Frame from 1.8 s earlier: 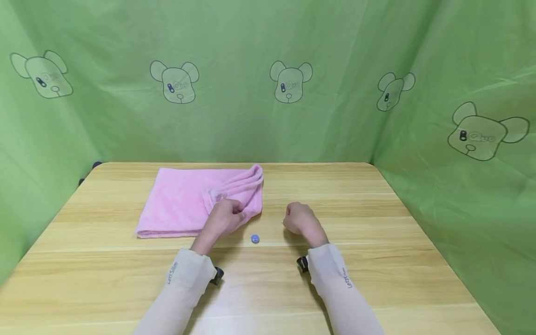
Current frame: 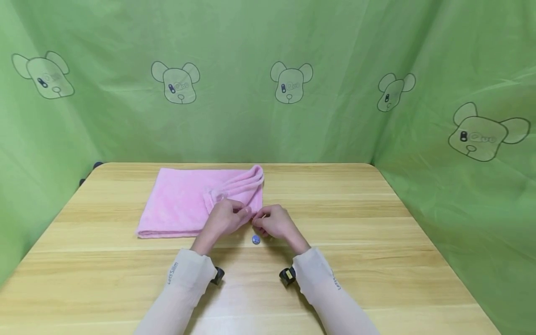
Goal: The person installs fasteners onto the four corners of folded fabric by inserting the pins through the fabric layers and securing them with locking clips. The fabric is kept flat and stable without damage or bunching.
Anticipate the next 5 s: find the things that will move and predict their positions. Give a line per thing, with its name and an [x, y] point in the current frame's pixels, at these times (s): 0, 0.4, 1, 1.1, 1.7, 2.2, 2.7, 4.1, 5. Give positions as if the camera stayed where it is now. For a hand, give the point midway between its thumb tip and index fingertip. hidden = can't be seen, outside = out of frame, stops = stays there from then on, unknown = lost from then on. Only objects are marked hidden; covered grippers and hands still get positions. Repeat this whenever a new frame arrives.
round blue fastener: [256, 240] [256, 240] [256, 240] [256, 240] [256, 240] [256, 240] [256, 240] [244, 217] [246, 214]
left hand: [263, 213] [264, 216] [262, 218] [262, 219] [262, 218] [258, 220] [266, 240] [259, 219] [264, 209]

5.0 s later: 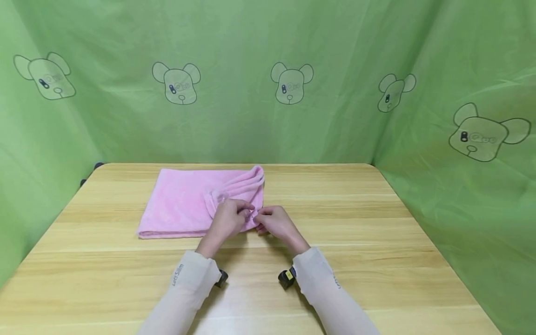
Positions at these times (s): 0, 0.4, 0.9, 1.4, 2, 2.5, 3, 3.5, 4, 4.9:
round blue fastener: [247, 214] [246, 213] [247, 213] [247, 213] [246, 213] [246, 213] [251, 213] [252, 217] [253, 219] [253, 224]
left hand: [264, 210] [261, 209] [261, 209] [262, 209] [262, 209] [262, 209] [265, 211] [262, 209] [229, 189] [240, 200]

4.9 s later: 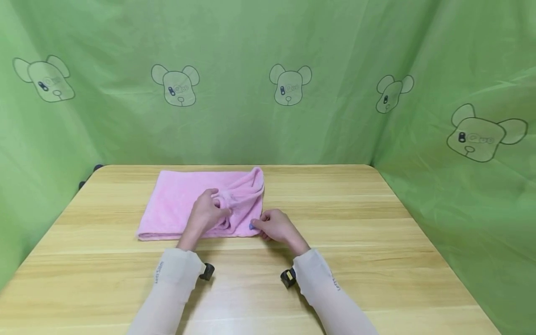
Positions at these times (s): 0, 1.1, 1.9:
left hand: [239, 201] [257, 206] [272, 212]
right hand: [268, 224] [273, 219] [280, 206]

